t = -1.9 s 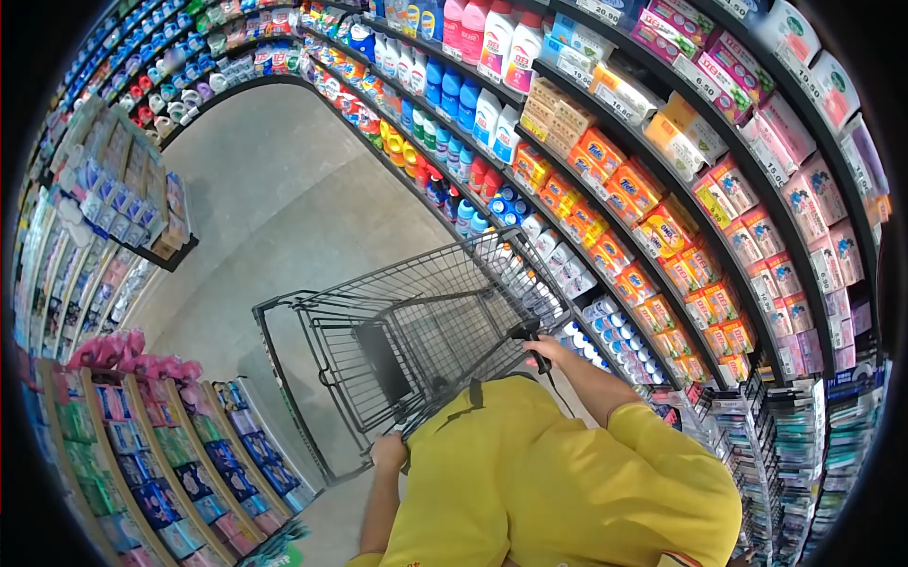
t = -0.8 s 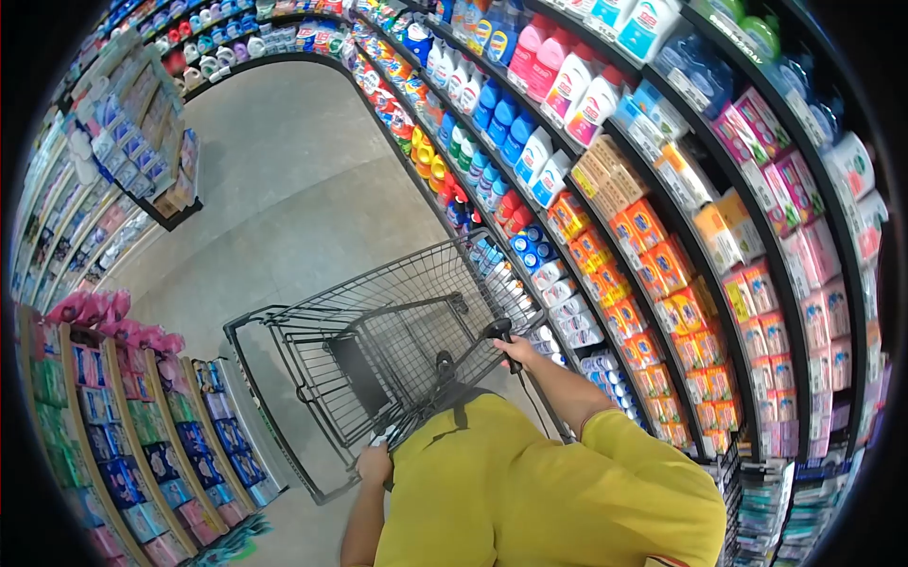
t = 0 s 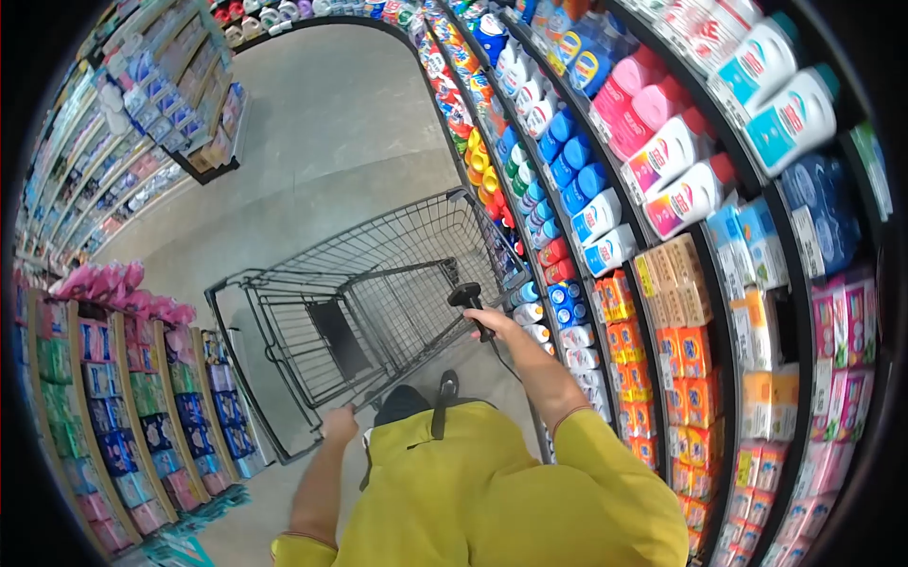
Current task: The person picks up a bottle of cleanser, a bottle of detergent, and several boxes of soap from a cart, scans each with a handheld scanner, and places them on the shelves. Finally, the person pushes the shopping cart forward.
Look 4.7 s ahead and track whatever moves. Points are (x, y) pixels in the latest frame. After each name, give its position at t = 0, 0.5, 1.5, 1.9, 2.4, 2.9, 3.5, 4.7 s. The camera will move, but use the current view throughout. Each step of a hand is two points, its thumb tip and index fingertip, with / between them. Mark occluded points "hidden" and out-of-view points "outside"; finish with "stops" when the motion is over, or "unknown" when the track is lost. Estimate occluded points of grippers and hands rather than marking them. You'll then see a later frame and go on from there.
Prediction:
black wire shopping cart: (369, 305) (349, 256) (341, 241) (327, 236) (297, 219) stops
black handheld barcode scanner: (470, 303) (452, 274) (431, 275) (402, 252) (329, 260) (317, 270) (319, 269) (348, 255)
left hand: (348, 420)/(353, 410) (323, 369)/(328, 363) (318, 349)/(322, 353) (329, 324)/(329, 309) (314, 265)/(320, 256) (306, 284)/(301, 254) (308, 285)/(302, 255) (325, 284)/(325, 235)
right hand: (463, 316)/(469, 319) (444, 296)/(454, 282) (439, 275)/(444, 280) (425, 256)/(430, 272) (368, 267)/(379, 278) (364, 274)/(375, 283) (366, 278)/(375, 283) (351, 286)/(352, 261)

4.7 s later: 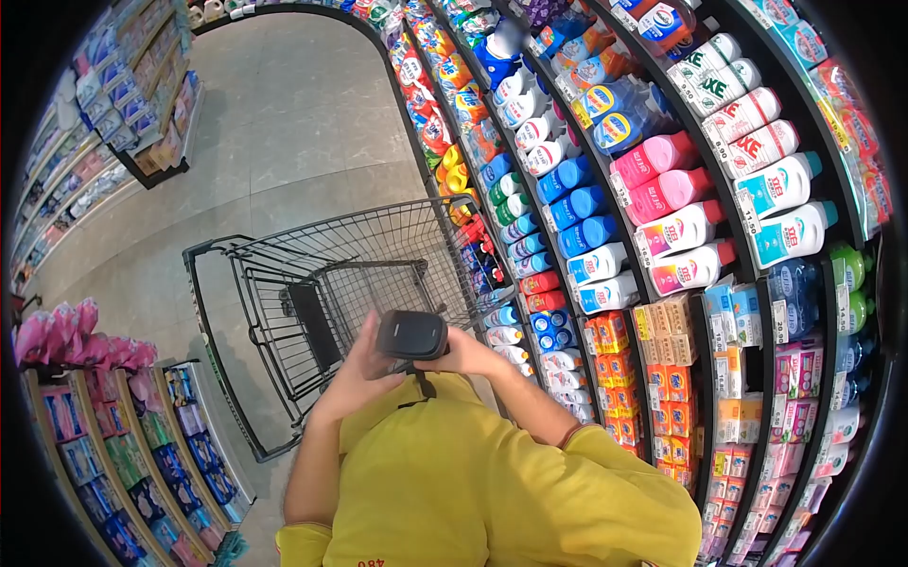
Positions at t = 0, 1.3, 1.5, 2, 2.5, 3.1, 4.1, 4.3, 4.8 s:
black wire shopping cart: (350, 295) (350, 295) (350, 295) (352, 306) (349, 313) (368, 322) (379, 366) (377, 392) (367, 437)
black handheld barcode scanner: (413, 337) (438, 326) (456, 313) (480, 305) (475, 311) (484, 338) (522, 427) (517, 456) (521, 493)
left hand: (403, 379)/(380, 314) (418, 393)/(413, 336) (413, 393)/(413, 341) (245, 369)/(220, 349) (244, 403)/(220, 388) (256, 434)/(231, 420) (300, 503)/(280, 495) (297, 510)/(278, 502) (295, 540)/(270, 527)
right hand: (417, 369)/(408, 338) (426, 342)/(425, 322) (443, 320)/(444, 321) (483, 310)/(462, 302) (460, 315)/(462, 311) (477, 343)/(476, 340) (514, 424)/(513, 429) (514, 452)/(508, 454) (518, 487)/(511, 491)

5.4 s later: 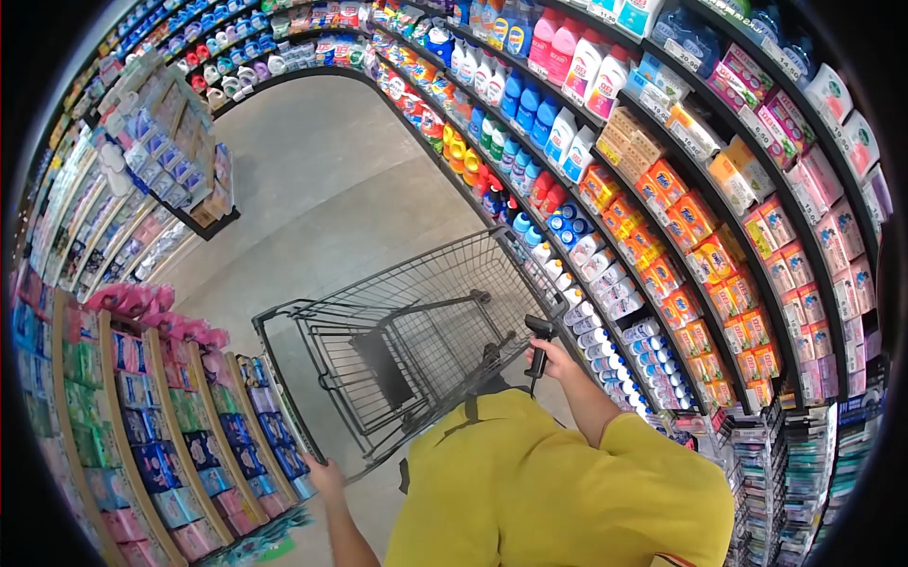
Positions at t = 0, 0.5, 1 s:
black wire shopping cart: (411, 337) (429, 342) (433, 342)
black handheld barcode scanner: (541, 342) (549, 353) (552, 358)
left hand: (328, 461)/(305, 451) (336, 451)/(329, 449) (340, 448)/(335, 450)
right hand: (533, 341)/(531, 340) (540, 352)/(543, 354) (542, 357)/(545, 357)

